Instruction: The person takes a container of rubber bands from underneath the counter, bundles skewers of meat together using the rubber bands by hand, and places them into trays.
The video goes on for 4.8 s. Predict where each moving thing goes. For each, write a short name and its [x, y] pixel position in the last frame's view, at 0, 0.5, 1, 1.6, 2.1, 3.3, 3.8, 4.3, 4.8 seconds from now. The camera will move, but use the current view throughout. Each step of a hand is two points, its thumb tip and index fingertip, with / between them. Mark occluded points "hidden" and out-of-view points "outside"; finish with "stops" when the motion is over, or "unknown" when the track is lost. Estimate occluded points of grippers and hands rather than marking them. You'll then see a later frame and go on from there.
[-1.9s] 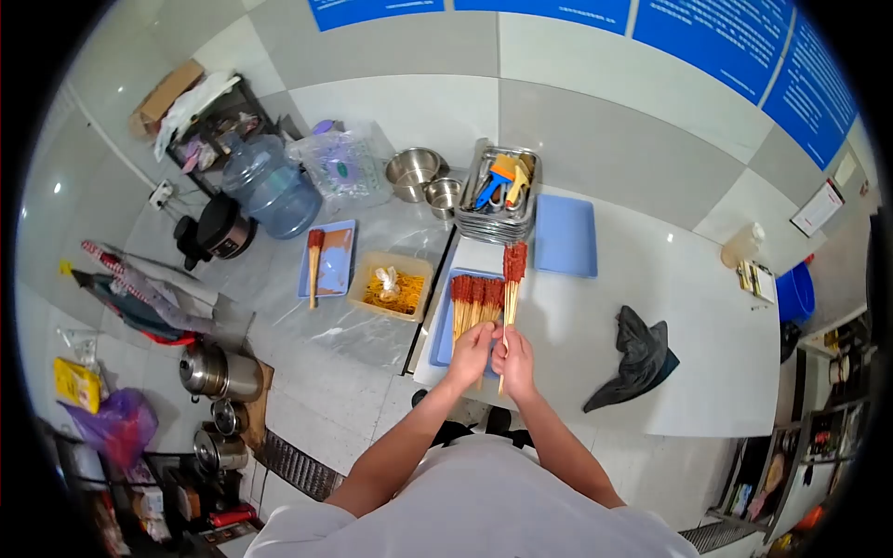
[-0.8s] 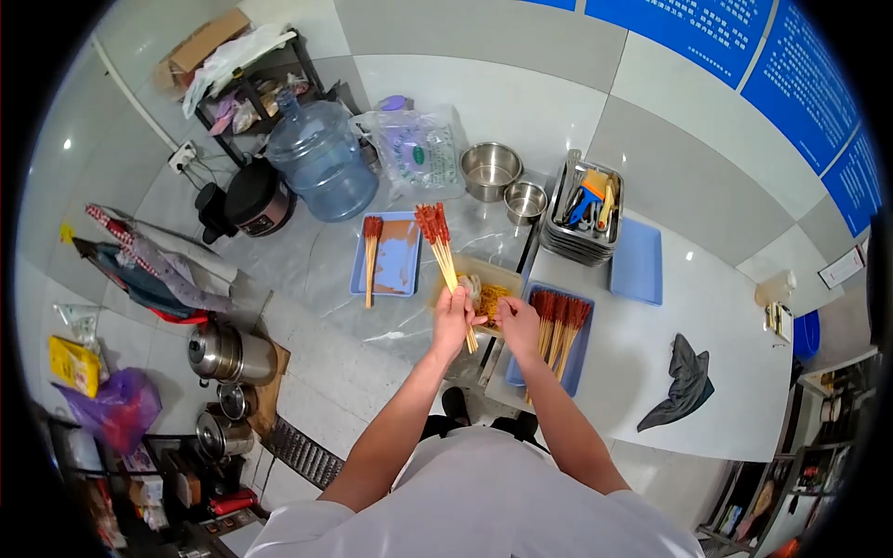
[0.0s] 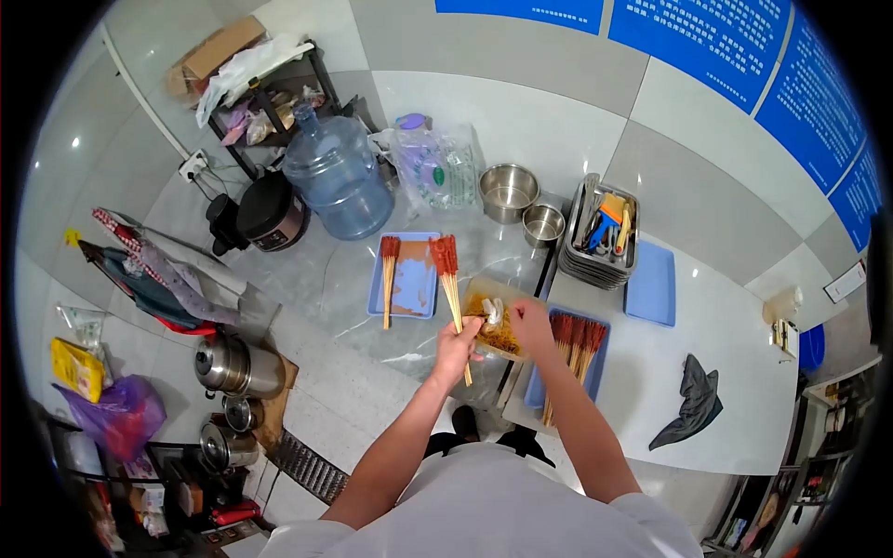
bundle of meat skewers: [453, 299] [504, 287] [545, 281] [530, 280] [542, 285] [488, 238] [523, 241] [521, 254] [541, 251]
yellow rubber band: hidden [544, 320] [557, 314] [555, 308] [565, 317] [557, 304] [560, 304] [562, 312] [569, 310]
left hand: [478, 318]/[481, 322] [522, 307]/[529, 316] [553, 313]/[561, 314] [548, 308]/[562, 305] [551, 303]/[559, 314] [539, 270]/[542, 269] [548, 295]/[542, 296] [558, 288]/[560, 288] [568, 298]/[565, 295]
right hand: [512, 310]/[514, 311] [576, 314]/[572, 317] [565, 320]/[562, 325] [564, 311]/[556, 308] [607, 304]/[601, 319] [614, 300]/[583, 293] [575, 301]/[575, 313] [597, 294]/[566, 298] [595, 293]/[581, 314]

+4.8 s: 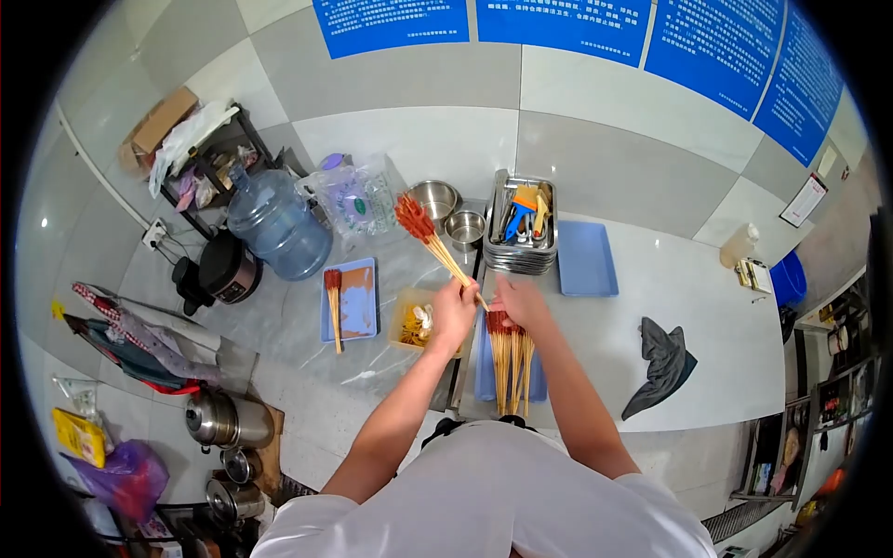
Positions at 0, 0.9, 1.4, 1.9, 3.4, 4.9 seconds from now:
bundle of meat skewers: [440, 250] [454, 258] [528, 338] [522, 352] hidden hidden
bunch of meat skewers: [335, 308] [335, 308] [335, 308] [335, 308] [335, 308] [321, 292]
left hand: [475, 286]/[473, 284] [492, 289]/[495, 291] [531, 380]/[529, 382] [518, 392]/[512, 390] [376, 322]/[378, 324] [318, 311]/[322, 308]
right hand: [499, 276]/[495, 299] [542, 305]/[542, 320] [530, 361]/[530, 357] [527, 372]/[532, 368] [401, 318]/[403, 318] [321, 304]/[321, 306]

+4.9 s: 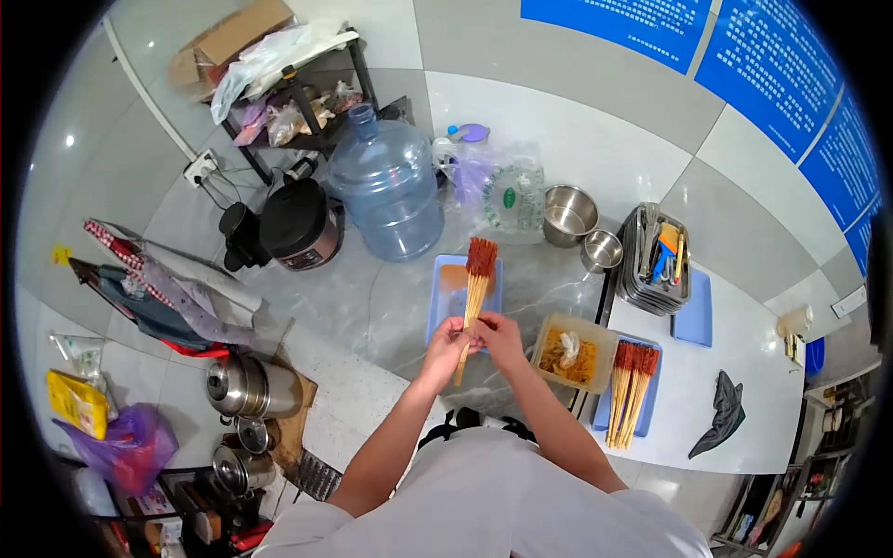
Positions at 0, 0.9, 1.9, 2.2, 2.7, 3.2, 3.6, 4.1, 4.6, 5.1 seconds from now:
bunch of meat skewers: [473, 303] [473, 294] [666, 356] [697, 372] [694, 376] [697, 377] [695, 375] [698, 373] [684, 370] [697, 376]
left hand: [470, 329]/[473, 323] [478, 314]/[482, 313] [670, 370]/[670, 375] [695, 390]/[698, 393] [695, 394]/[695, 396] [697, 391]/[699, 396] [693, 394]/[693, 396] [697, 393]/[697, 397] [690, 388]/[686, 389] [697, 396]/[695, 400]
right hand: [475, 321]/[470, 320] [486, 307]/[485, 311] [684, 375]/[682, 375] [705, 387]/[700, 384] [706, 387]/[701, 389] stops

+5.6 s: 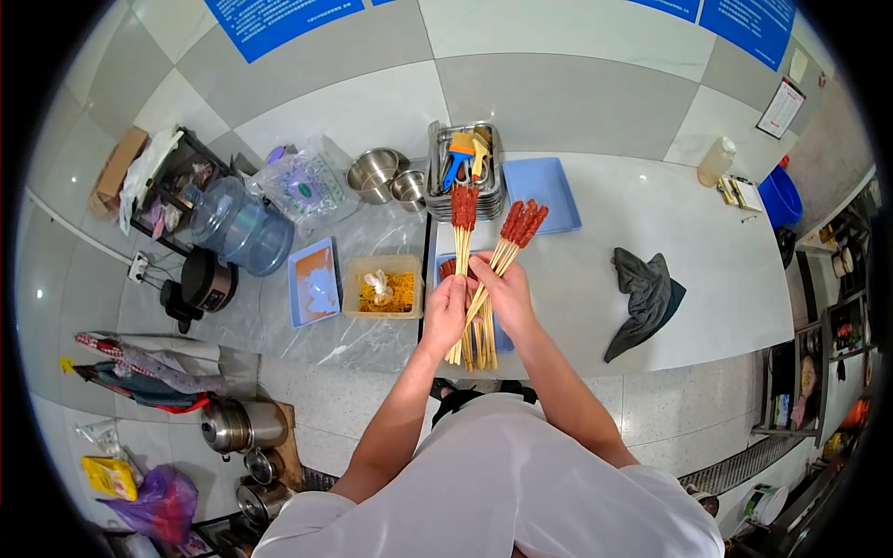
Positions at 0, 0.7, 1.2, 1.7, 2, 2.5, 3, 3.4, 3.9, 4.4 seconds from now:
bunch of meat skewers: [462, 259] [461, 262] [442, 262] [458, 266] [448, 265] [447, 264] [475, 266] [464, 264] [456, 269] [449, 269]
small bunch of meat skewers: [495, 272] [493, 273] [491, 270] [487, 273] [488, 269] [491, 271] [510, 251] [504, 244] [507, 248] [512, 239]
left hand: [461, 278]/[476, 288] [462, 276]/[464, 282] [448, 271]/[455, 280] [460, 281]/[466, 289] [453, 276]/[460, 284] [451, 273]/[455, 282] [479, 299]/[482, 313] [467, 292]/[472, 305] [463, 300]/[465, 313] [460, 299]/[465, 309]
right hand: [479, 261]/[474, 262] [476, 265]/[472, 272] [483, 263]/[478, 272] [472, 269]/[467, 271] [474, 268]/[472, 268] [485, 260]/[480, 268] [507, 234]/[499, 244] [503, 223]/[493, 232] [510, 217]/[503, 224] [509, 208]/[504, 216]

